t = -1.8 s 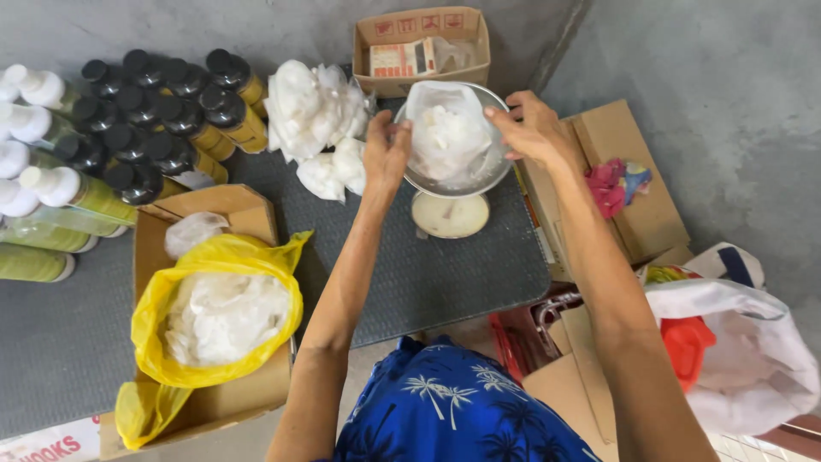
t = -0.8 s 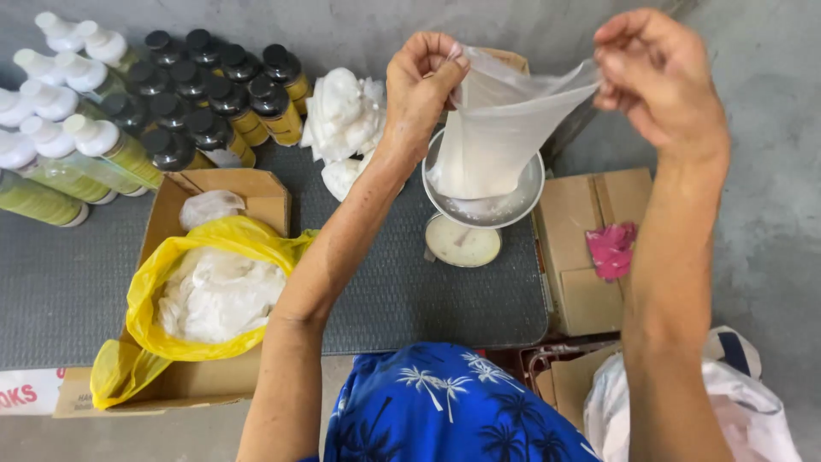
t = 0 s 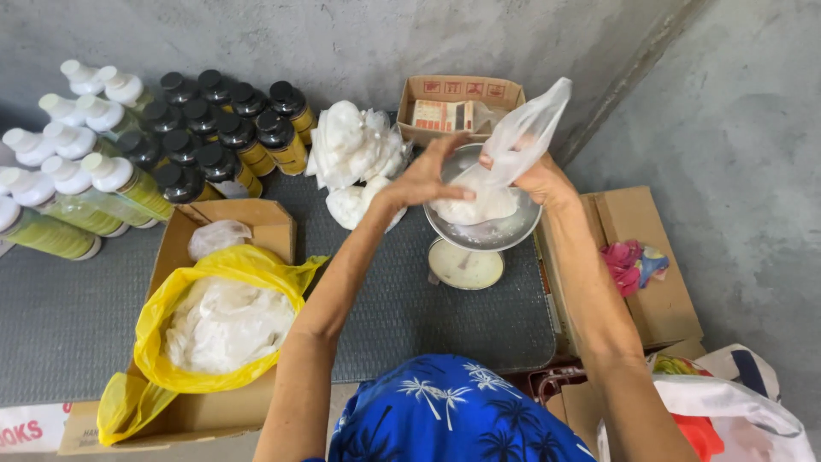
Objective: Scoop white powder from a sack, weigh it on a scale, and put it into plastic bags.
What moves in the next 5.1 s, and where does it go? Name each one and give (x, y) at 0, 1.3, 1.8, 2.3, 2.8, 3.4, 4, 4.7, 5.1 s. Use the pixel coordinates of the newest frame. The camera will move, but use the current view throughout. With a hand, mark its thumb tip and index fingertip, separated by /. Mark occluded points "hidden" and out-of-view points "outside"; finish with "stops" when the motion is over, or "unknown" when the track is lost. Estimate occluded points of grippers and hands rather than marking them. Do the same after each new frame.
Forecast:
clear plastic bag of white powder: (485, 190) (451, 180) (414, 264) (347, 281) (338, 299) (337, 287) (336, 294) (328, 297) (333, 293)
left hand: (474, 199)/(466, 131) (466, 152)/(463, 144) (425, 226)/(416, 226) (339, 280)/(342, 277) (342, 297)/(346, 295) (337, 290)/(336, 287) (340, 287)/(344, 284) (330, 287)/(335, 292) (321, 282)/(322, 287)
right hand: (482, 169)/(487, 155) (527, 219)/(530, 210) (443, 196)/(440, 183) (353, 268)/(356, 261) (339, 300)/(336, 293) (345, 284)/(345, 280) (341, 280)/(342, 283) (324, 291)/(327, 283) (331, 283)/(336, 280)

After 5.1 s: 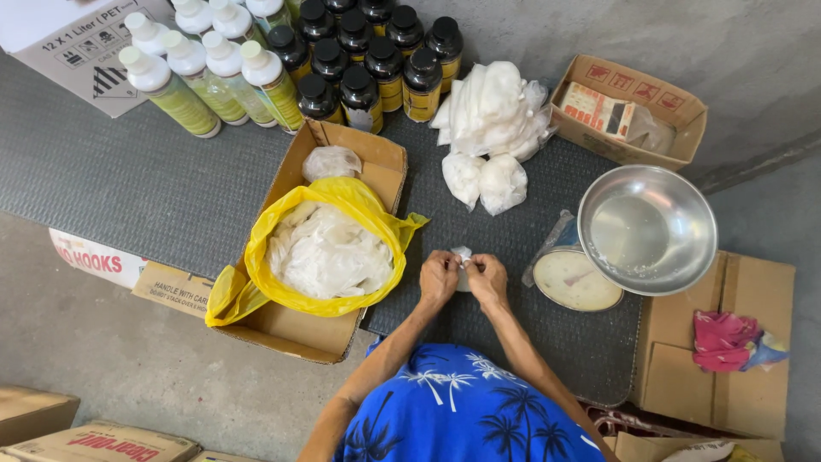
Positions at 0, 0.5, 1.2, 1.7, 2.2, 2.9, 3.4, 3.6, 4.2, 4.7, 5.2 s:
clear plastic bag of white powder: (460, 269) (490, 191) (486, 173) stops
clear plastic bag: hidden hidden hidden hidden hidden hidden hidden hidden (327, 270) (377, 268) (399, 233)
bunch of empty plastic bags: (330, 252) (330, 252) (346, 242) (347, 243) (327, 248) (343, 241) (307, 246) (312, 242) (320, 244) (329, 247) (329, 247)
left hand: (458, 257)/(454, 260) (443, 267)/(447, 259) (351, 278)/(338, 266) (313, 268)/(298, 261) (241, 256)/(255, 250) (295, 273)/(271, 261) (247, 264)/(248, 260) (257, 266)/(250, 259) (268, 281)/(266, 270) (370, 246)/(358, 222) (386, 230)/(384, 205)
right hand: (466, 262)/(470, 260) (510, 173)/(511, 167) (370, 252)/(367, 222) (371, 250)/(374, 245) (352, 265)/(347, 252) (361, 263)/(343, 246) (351, 262)/(342, 254) (324, 281)/(311, 273) (335, 253)/(317, 247) (377, 227)/(367, 204) (416, 218)/(407, 213)

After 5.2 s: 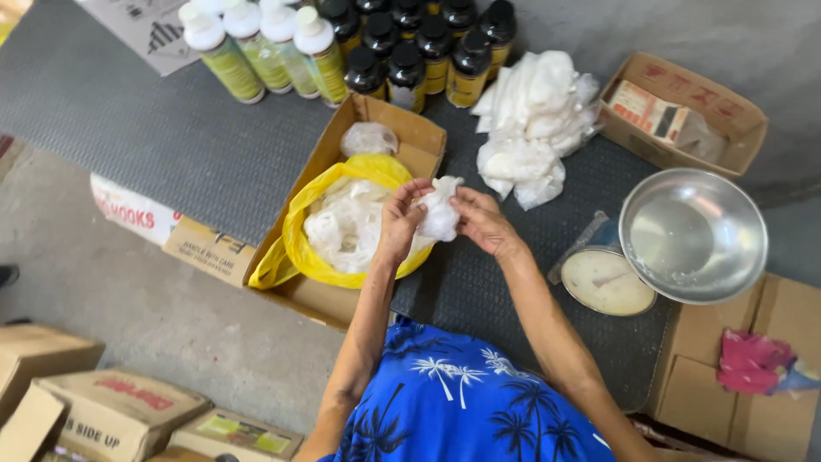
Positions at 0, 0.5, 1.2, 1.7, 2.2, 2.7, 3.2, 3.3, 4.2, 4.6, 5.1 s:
clear plastic bag: (437, 210) (472, 202) (514, 255) (544, 328) (547, 355) (573, 381) (559, 383) (560, 385) (605, 416) (657, 447) outside
left hand: (424, 206)/(425, 180) (441, 190)/(442, 182) (459, 207)/(459, 201) (549, 310)/(545, 304) (551, 320)/(549, 320) (543, 368)/(533, 360) (547, 338)/(556, 336) (559, 370)/(562, 349) (607, 417)/(604, 396) (648, 387)/(655, 397) (698, 447)/(692, 441)
right hand: (456, 197)/(447, 191) (504, 197)/(508, 189) (570, 264)/(564, 253) (556, 337)/(573, 322) (556, 379)/(563, 371) (639, 376)/(625, 373) (589, 396)/(589, 393) (606, 391)/(599, 384) (657, 433)/(644, 422) outside outside

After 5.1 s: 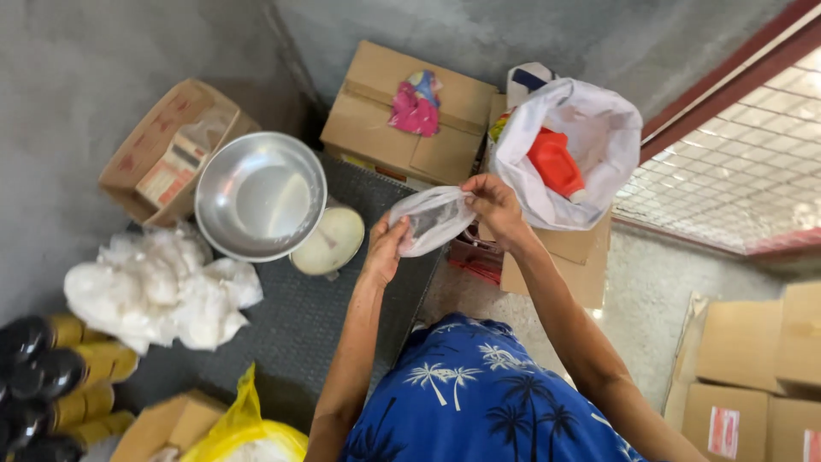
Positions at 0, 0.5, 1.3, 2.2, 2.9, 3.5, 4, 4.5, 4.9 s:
clear plastic bag: (431, 218) (435, 154) (522, 69) (574, 30) (541, 73) (479, 58) (472, 132) (486, 118) (509, 89)
red plastic scoop: (555, 162) (559, 140) (579, 133) (598, 113) (575, 150) (587, 180) (583, 186) (578, 191) (574, 196)
white woven sack: (566, 151) (566, 151) (574, 135) (597, 129) (593, 121) (591, 157) (585, 160) (564, 164) (564, 158)
left hand: (410, 219)/(412, 217) (469, 141)/(468, 126) (560, 80)/(558, 62) (596, 59)/(606, 21) (594, 40)/(590, 46) (473, 51)/(475, 25) (508, 120)/(503, 118) (493, 108)/(487, 106) (525, 83)/(513, 76)
right hand: (472, 200)/(472, 188) (586, 151)/(599, 133) (625, 87)/(641, 67) (622, 105)/(628, 92) (599, 143)/(598, 136) (585, 162)/(597, 150) (569, 168)/(583, 141) (574, 161)/(583, 146) (594, 177)/(601, 164)

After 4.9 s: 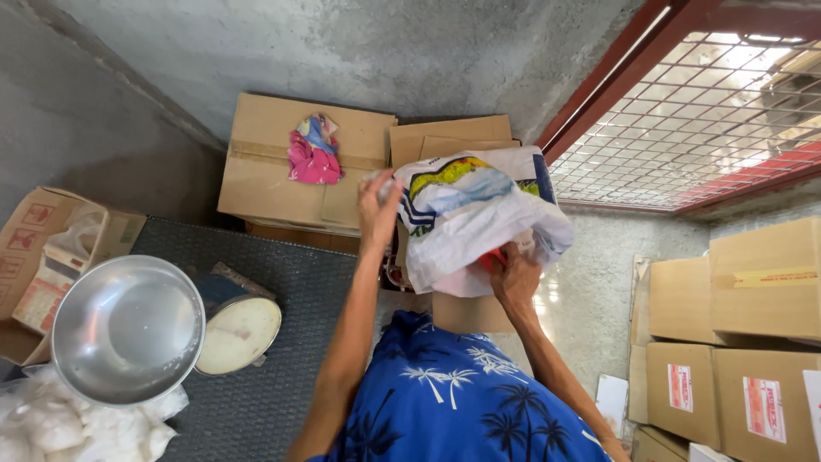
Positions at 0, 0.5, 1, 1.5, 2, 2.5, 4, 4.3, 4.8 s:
clear plastic bag: (389, 189) (397, 169) (427, 212) (428, 239) (394, 176) (393, 173) (160, 316) (152, 323) (161, 315)
red plastic scoop: (493, 259) (473, 243) (474, 245) (474, 247) (475, 249) (477, 280) (168, 408) (139, 401) (66, 397)
white woven sack: (481, 216) (489, 222) (495, 231) (491, 228) (478, 206) (469, 225) (471, 254) stops
left hand: (402, 184)/(392, 172) (436, 200)/(427, 175) (463, 238)/(475, 216) (470, 264)/(472, 241) (438, 171)/(429, 160) (411, 214)/(395, 169) (68, 382)/(92, 374) (59, 395)/(87, 376) (44, 398)/(72, 387)
right hand: (496, 262)/(500, 249) (490, 262)/(494, 245) (479, 247)/(487, 235) (465, 234)/(476, 226) (485, 272)/(496, 269) (501, 311)/(511, 310) (209, 403)/(210, 390) (173, 393)/(175, 374) (51, 392)/(66, 393)

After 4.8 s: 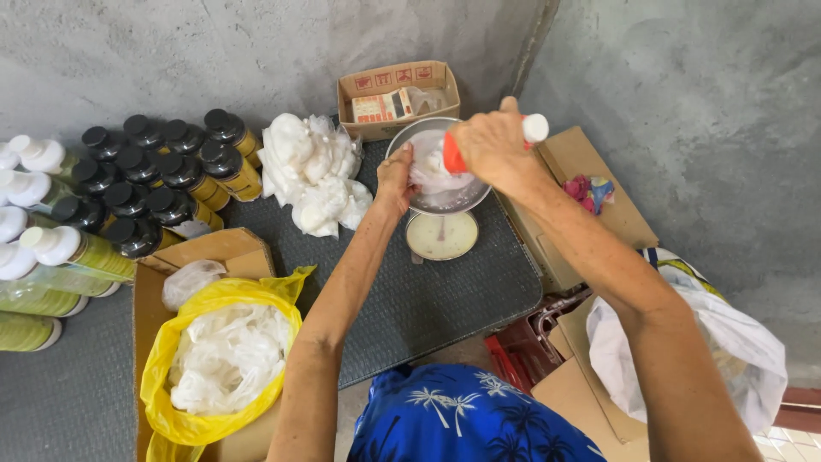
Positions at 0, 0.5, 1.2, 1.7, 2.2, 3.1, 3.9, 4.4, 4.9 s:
clear plastic bag: (436, 169) (435, 176) (444, 161) (444, 147) stops
red plastic scoop: (464, 150) (450, 156) (515, 162) (671, 347) (689, 329) hidden (707, 334) (700, 313) (717, 315)
white woven sack: (699, 346) (699, 346) (699, 346) (699, 346) (716, 306) (740, 342) (742, 311) (731, 312) (742, 314)
left hand: (408, 144)/(416, 153) (413, 138)/(420, 147) (446, 148)/(431, 121) (589, 204)/(601, 186) (711, 292)/(728, 239) (746, 380)/(768, 361) (761, 279)/(769, 244) (743, 295)/(756, 278) (748, 292)/(775, 276)
right hand: (467, 140)/(466, 149) (456, 142)/(453, 148) (538, 183)/(543, 168) (679, 380)/(690, 379) (688, 353)/(716, 348) (665, 333)/(687, 335) (697, 350)/(716, 353) (704, 330)/(723, 332) (713, 314)/(730, 319)

